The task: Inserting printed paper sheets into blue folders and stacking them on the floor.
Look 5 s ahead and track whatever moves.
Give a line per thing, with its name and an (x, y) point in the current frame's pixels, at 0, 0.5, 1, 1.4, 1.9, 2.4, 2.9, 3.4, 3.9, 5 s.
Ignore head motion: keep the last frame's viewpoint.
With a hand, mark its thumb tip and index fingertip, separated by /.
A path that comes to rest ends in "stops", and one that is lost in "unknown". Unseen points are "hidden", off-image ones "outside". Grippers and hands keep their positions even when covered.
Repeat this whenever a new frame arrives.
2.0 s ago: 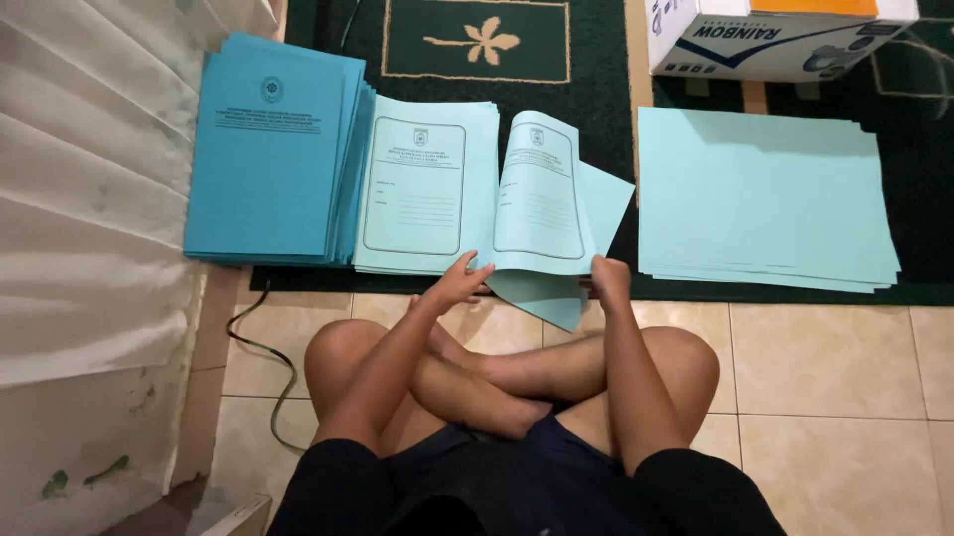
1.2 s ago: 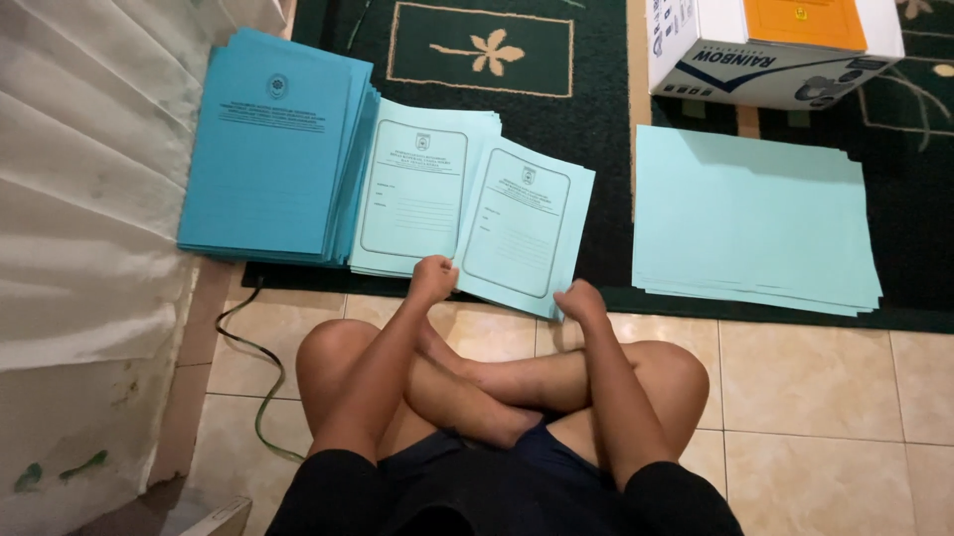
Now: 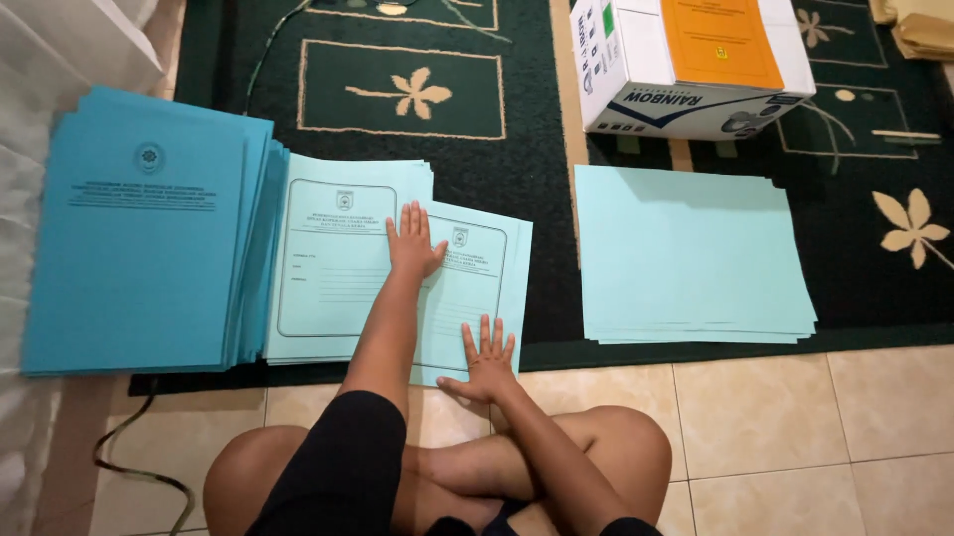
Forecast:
light blue printed folder sheet: (465, 295) (456, 288) (461, 297) (459, 293) (459, 299) (471, 288) (372, 245) (368, 230) stops
left hand: (448, 239)/(424, 213) (419, 334)/(391, 298) (424, 360)/(395, 320) (421, 360)/(389, 324) (426, 369)/(388, 325) (422, 348)/(397, 334) (318, 340)/(314, 346) (312, 336)/(296, 360) (415, 360)/(420, 310) (435, 336)/(427, 313)
right hand: (436, 382)/(466, 324) (433, 370)/(457, 323) (409, 339)/(413, 304) (383, 241)/(391, 212) (500, 286)/(529, 262) (502, 343)/(527, 321) (512, 352)/(530, 342) (492, 380)/(495, 364) (492, 339)/(469, 284) (557, 303)/(577, 287)

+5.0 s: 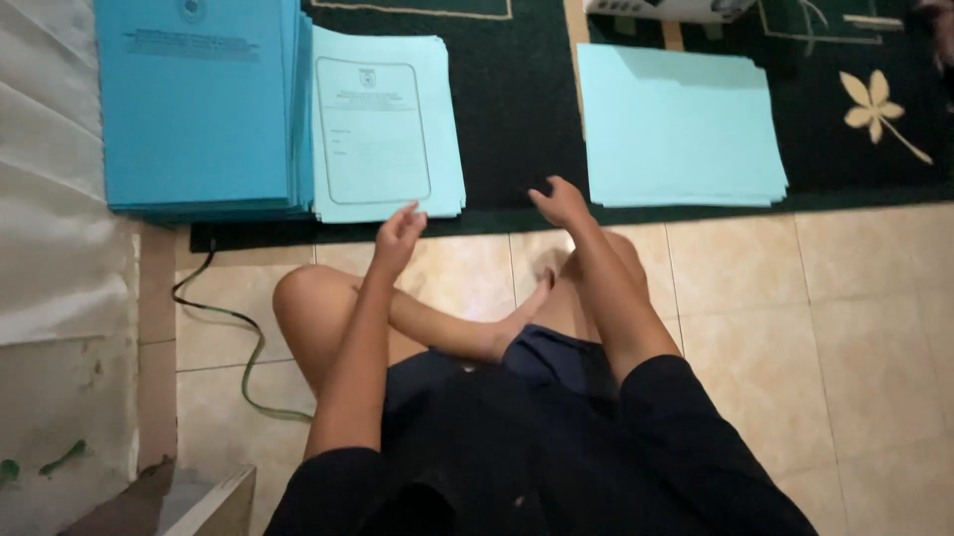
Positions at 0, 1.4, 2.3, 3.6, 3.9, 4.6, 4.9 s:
light blue printed folder sheet: (678, 124) (678, 124) (649, 123) (425, 161) (435, 165) stops
left hand: (426, 220)/(418, 203) (402, 186)/(405, 176) (421, 208)/(423, 192) (396, 239)/(387, 237) (395, 239)/(397, 239) (413, 165)/(386, 147) (405, 124)/(373, 109)
right hand: (533, 191)/(551, 181) (570, 181)/(590, 179) (564, 176)/(569, 182) (493, 216)/(495, 222) (485, 218)/(494, 215) (482, 213)/(491, 222) (481, 215)/(492, 223)

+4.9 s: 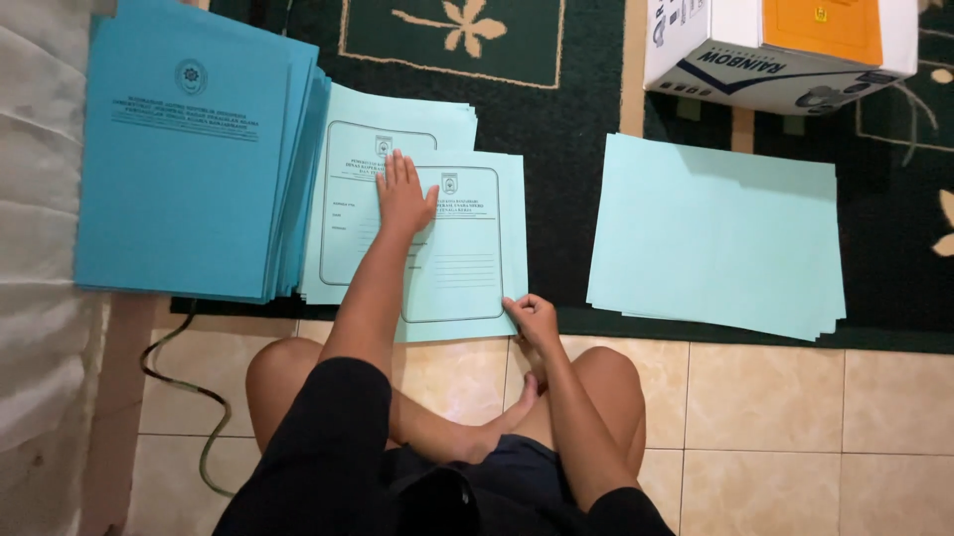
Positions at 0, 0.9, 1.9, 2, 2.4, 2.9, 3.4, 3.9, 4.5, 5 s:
light blue printed folder sheet: (459, 244) (460, 251) (474, 242) (478, 241) (477, 231) (403, 199) (342, 181) stops
light blue printed folder sheet: (718, 234) (718, 234) (718, 234) (718, 234) (718, 234) (718, 234) (718, 234) (700, 242) (616, 278) (421, 215)
left hand: (439, 185)/(409, 159) (433, 342)/(420, 295) (437, 329)/(419, 292) (436, 321)/(409, 281) (444, 323)/(434, 311) (352, 292)/(344, 291) (329, 292)/(326, 298) (408, 308)/(404, 307) (443, 328)/(435, 312) (390, 299)/(403, 297)
right hand: (504, 300)/(514, 310) (414, 320)/(424, 283) (531, 274)/(556, 249) (532, 286)/(561, 262) (536, 284)/(556, 266) (602, 292)/(575, 283) (573, 306)/(624, 292) (571, 302)/(587, 305) (513, 297)/(513, 293) (509, 319)/(493, 312)

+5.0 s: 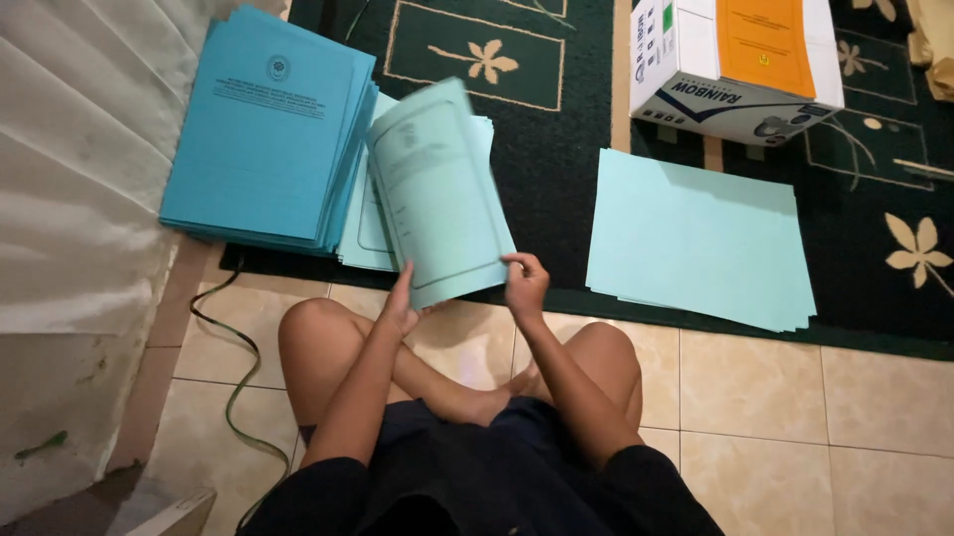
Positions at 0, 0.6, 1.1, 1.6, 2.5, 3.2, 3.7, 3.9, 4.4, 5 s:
light blue printed folder sheet: (440, 197) (453, 219) (453, 214) (448, 208) (450, 212) (454, 229) (422, 179) (420, 182) (402, 174) (402, 174)
left hand: (414, 252)/(422, 264) (419, 273)/(402, 273) (425, 298)/(409, 269) (425, 292)/(404, 257) (421, 220)/(401, 199) (415, 282)/(383, 259) (427, 276)/(400, 273) (428, 277)/(406, 274) (432, 277)/(420, 274) (437, 279)/(425, 274)
right hand: (515, 266)/(501, 258) (474, 273)/(477, 257) (386, 243)/(395, 213) (402, 166)/(417, 143) (444, 295)/(447, 259) (500, 264)/(511, 261) (468, 221)/(476, 216) (460, 215)/(468, 208) (541, 242)/(581, 217) (576, 274)/(580, 286)

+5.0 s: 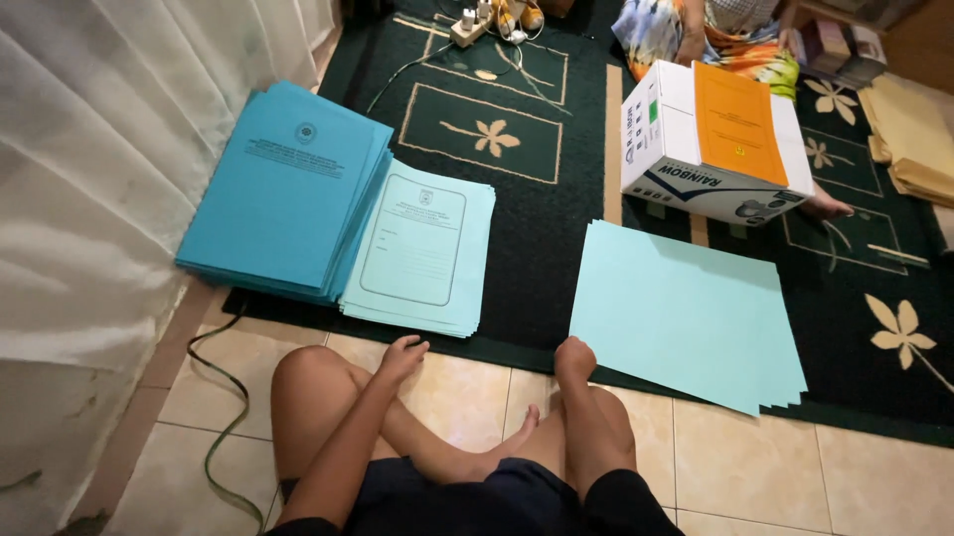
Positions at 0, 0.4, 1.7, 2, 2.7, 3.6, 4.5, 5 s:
light blue printed folder sheet: (671, 314) (641, 300) (471, 267) (476, 266) (473, 270) (475, 277) (469, 267) (417, 248)
left hand: (429, 340)/(418, 335) (433, 340)/(421, 330) (434, 354)/(418, 319) (439, 357)/(420, 325) (435, 325)/(416, 305) (443, 307)/(425, 282) (413, 323)/(415, 322) (351, 305)/(351, 307)
right hand: (565, 340)/(568, 352) (550, 309)/(545, 304) (440, 315)/(446, 291) (406, 280)/(419, 254) (430, 261)/(435, 242) (462, 368)/(468, 338) (466, 358)/(489, 331) (501, 340)/(512, 335)

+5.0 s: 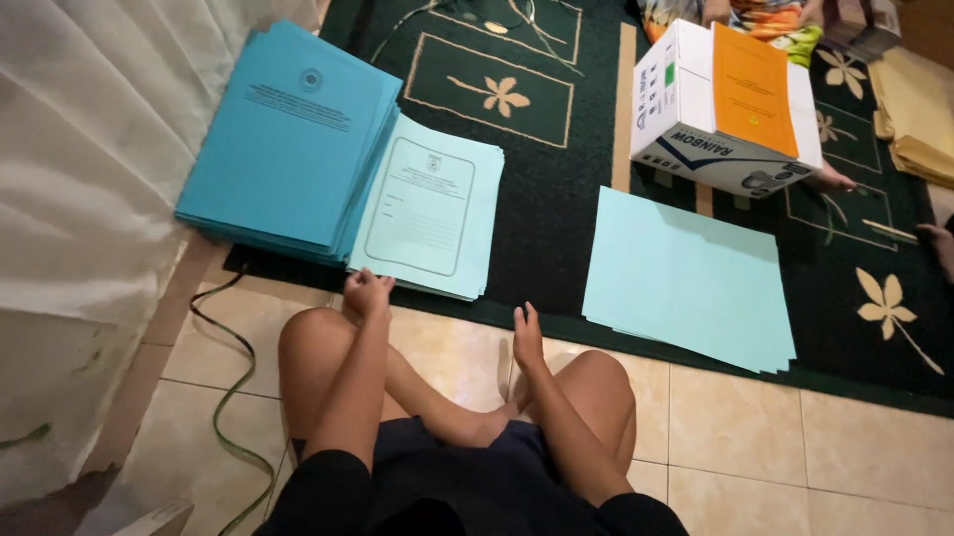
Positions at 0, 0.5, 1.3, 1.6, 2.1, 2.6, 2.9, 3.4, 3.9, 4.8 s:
light blue printed folder sheet: (431, 210) (408, 203) stops
light blue printed folder sheet: (686, 275) (686, 275) (600, 272) (494, 218) (474, 221) (479, 227) (482, 224) (484, 237) (478, 226) (479, 229)
left hand: (362, 267)/(361, 268) (405, 284)/(407, 297) (455, 305)/(451, 307) (422, 267)/(438, 288) (424, 287)/(422, 285) (450, 300)/(439, 277) (449, 269)/(437, 248) (467, 186)/(451, 168) (446, 243)/(433, 216) (443, 297)/(426, 262)
right hand: (516, 308)/(526, 303) (572, 303)/(610, 305) (523, 259)/(520, 256) (490, 240)/(481, 240) (522, 295)/(518, 295) (488, 294)/(498, 276) (438, 316)/(448, 279) (439, 321)/(450, 284) (437, 316)/(445, 281) (414, 209)/(426, 187)

